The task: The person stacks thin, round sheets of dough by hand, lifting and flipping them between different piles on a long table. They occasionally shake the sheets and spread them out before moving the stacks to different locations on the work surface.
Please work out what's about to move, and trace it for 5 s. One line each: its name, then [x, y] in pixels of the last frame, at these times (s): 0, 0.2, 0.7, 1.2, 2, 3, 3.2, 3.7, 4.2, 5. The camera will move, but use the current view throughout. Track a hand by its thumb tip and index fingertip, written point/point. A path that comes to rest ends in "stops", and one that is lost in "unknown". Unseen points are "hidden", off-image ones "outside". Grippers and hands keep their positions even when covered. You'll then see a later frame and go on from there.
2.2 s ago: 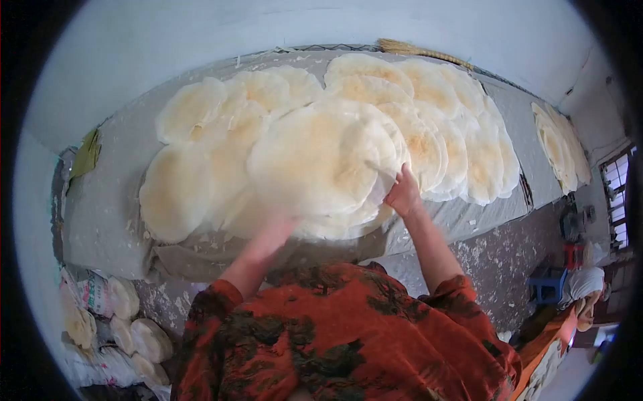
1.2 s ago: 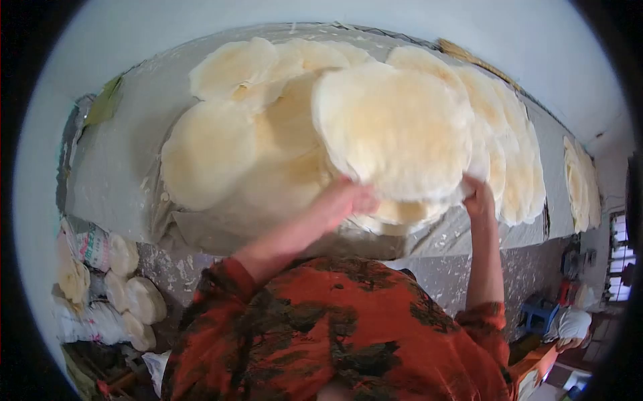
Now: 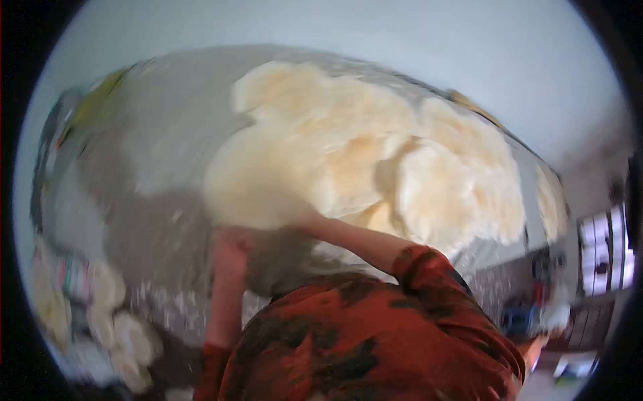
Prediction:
thin round dough sheet: [256, 178] [310, 106] [461, 159] [504, 161] [449, 172] [449, 172] hidden hidden hidden hidden
thin round dough sheets: [276, 90] [276, 90] [276, 90] [276, 90] [298, 98] [421, 94] [457, 157] [459, 144] stops
left hand: [229, 230]/[235, 225] [223, 216]/[224, 214] [246, 188]/[243, 181] stops
right hand: [284, 217]/[278, 210] [368, 86]/[359, 80] [456, 199]/[452, 190] [500, 161]/[503, 159] [336, 78]/[338, 81] [473, 109]/[470, 106] [484, 202]/[484, 207] [384, 105]/[391, 103] [388, 95]/[385, 92] [400, 106]/[405, 102]

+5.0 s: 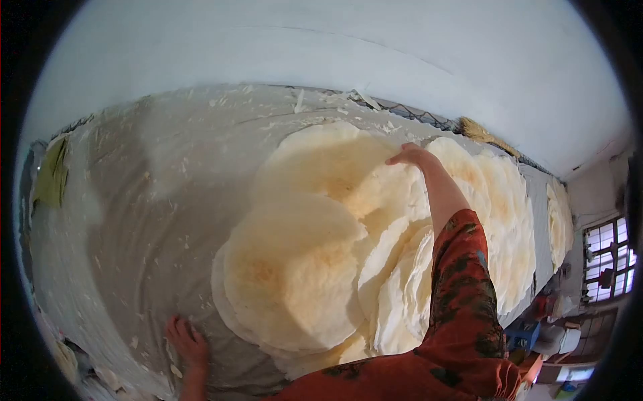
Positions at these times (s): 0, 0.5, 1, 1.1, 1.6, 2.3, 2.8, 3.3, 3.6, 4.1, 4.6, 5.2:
bunch of thin round dough sheets: [332, 165] [348, 159] [474, 211] [459, 260] [420, 278] [420, 278] hidden hidden hidden hidden hidden hidden
bunch of thin round dough sheets: [291, 271] [291, 271] [291, 271] [291, 271] [288, 270] [513, 314] [428, 302] [422, 304] stops
thin round dough sheets: hidden hidden hidden hidden hidden [310, 324] [310, 324] [310, 324] [314, 321] [317, 317] [316, 322] [321, 310]
left hand: [193, 331]/[183, 323] [193, 332]/[182, 322] [192, 335]/[182, 325] [198, 339]/[191, 331] [246, 295]/[248, 282] unknown
right hand: [391, 163]/[398, 152] [390, 122]/[392, 105] [558, 249]/[553, 239] [513, 296]/[512, 287] [309, 388]/[325, 364] unknown

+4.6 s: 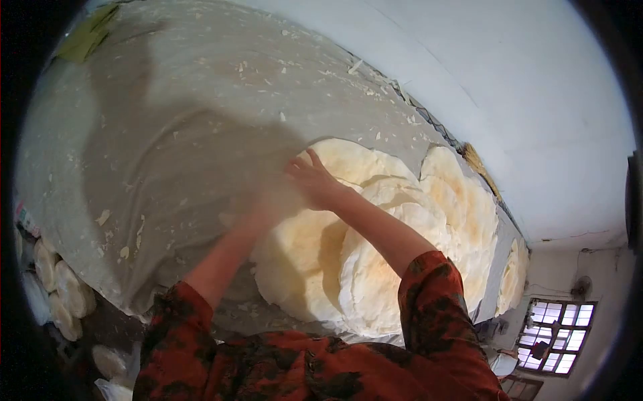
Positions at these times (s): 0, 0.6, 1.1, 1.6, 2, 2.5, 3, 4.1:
thin round dough sheets: [299, 251] [315, 235] [424, 91] [384, 235] [386, 240] [385, 238] [362, 245] [362, 245]
thin round dough sheet: [362, 163] [362, 163] [362, 163] [362, 163] [382, 181] [378, 163] [509, 133] [443, 286]
bunch of thin round dough sheets: hidden hidden hidden hidden hidden [454, 298] [454, 298] [443, 276]
left hand: [296, 214]/[289, 196] [237, 240]/[250, 235] [223, 254]/[265, 252] [312, 211]/[311, 202] [352, 192]/[348, 196] [402, 114]/[384, 105] [587, 135]/[559, 97] [448, 328]/[448, 321]
right hand: [302, 191]/[290, 183] [330, 189]/[330, 182] [594, 165]/[580, 147] [416, 284]/[413, 278] [420, 291]/[418, 288] [416, 294]/[416, 291] [431, 326]/[435, 321] [455, 298]/[456, 297]

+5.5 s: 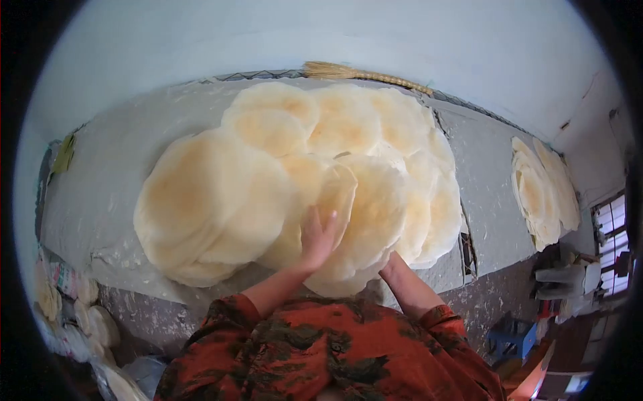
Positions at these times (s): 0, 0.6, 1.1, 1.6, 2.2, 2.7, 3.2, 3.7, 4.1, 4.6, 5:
bunch of thin round dough sheets: [357, 221] [426, 186] [243, 197] [242, 196] [225, 207] stops
thin round dough sheets: [269, 118] [269, 118] [269, 118] [269, 118] [271, 122] [271, 127] [272, 122] [273, 125] [265, 121] [258, 76] [293, 119]
left hand: [333, 215]/[316, 205] [456, 190]/[425, 135] [201, 212]/[203, 203] [208, 227]/[205, 214] [201, 217]/[191, 194] [210, 223]/[196, 200] stops
right hand: [362, 218]/[349, 216] [416, 185]/[396, 174] [200, 275]/[199, 279] [231, 221]/[236, 204] [260, 153]/[263, 150] [289, 132]/[300, 123] [261, 145]/[259, 143] [280, 137]/[285, 137] [262, 104]/[267, 99] [265, 34]/[270, 34] [322, 111]/[327, 114]

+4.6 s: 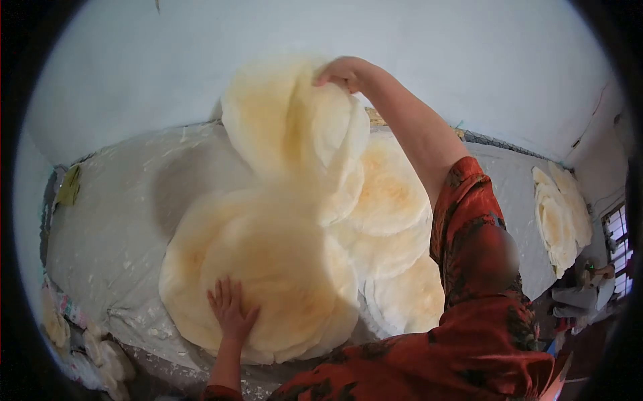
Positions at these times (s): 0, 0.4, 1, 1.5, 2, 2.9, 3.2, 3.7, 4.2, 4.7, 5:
thin round dough sheets: [293, 125] [326, 168] [326, 163] [320, 159] [312, 155] [318, 170] [314, 163] [300, 83] [274, 239] [260, 246] [255, 250]
right hand: [317, 84]/[321, 83] [366, 167]/[370, 170] [337, 179]/[340, 174] [322, 198]/[319, 180] [330, 176]/[323, 173] [349, 184]/[350, 190] [347, 155]/[345, 157] [290, 138]/[300, 122] [272, 354]/[270, 355] [404, 249]/[405, 245] [408, 203]/[411, 205]

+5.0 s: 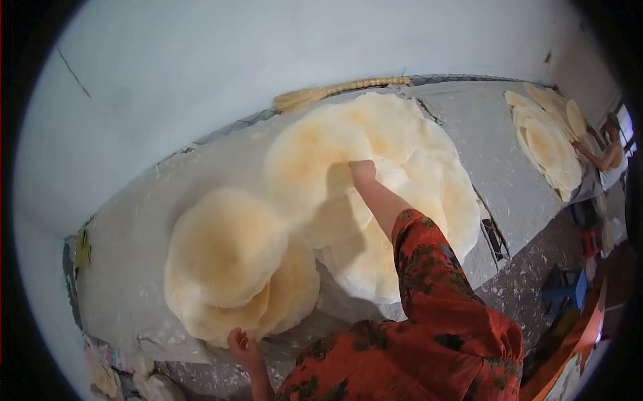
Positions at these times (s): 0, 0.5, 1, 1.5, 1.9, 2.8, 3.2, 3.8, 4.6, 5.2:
thin round dough sheets: [316, 160] [318, 176] [318, 168] [302, 154] [316, 181] [318, 183] [290, 172] [263, 177] [230, 280] [224, 279]
left hand: [250, 337]/[239, 330] [277, 350]/[265, 344] [340, 303]/[337, 297] [338, 305]/[335, 300] [336, 271]/[334, 266] [323, 251]/[316, 249] [325, 256]/[326, 252] [203, 256]/[244, 218] [208, 328]/[207, 318] [195, 331]/[201, 321]
right hand: [351, 165]/[357, 166] [360, 156]/[375, 150] [325, 206]/[312, 187] [314, 166]/[311, 166] [341, 215]/[332, 214] [344, 231]/[330, 215] [322, 149]/[314, 150] [189, 168]/[176, 157] [290, 306]/[291, 297] [270, 299]/[268, 295]

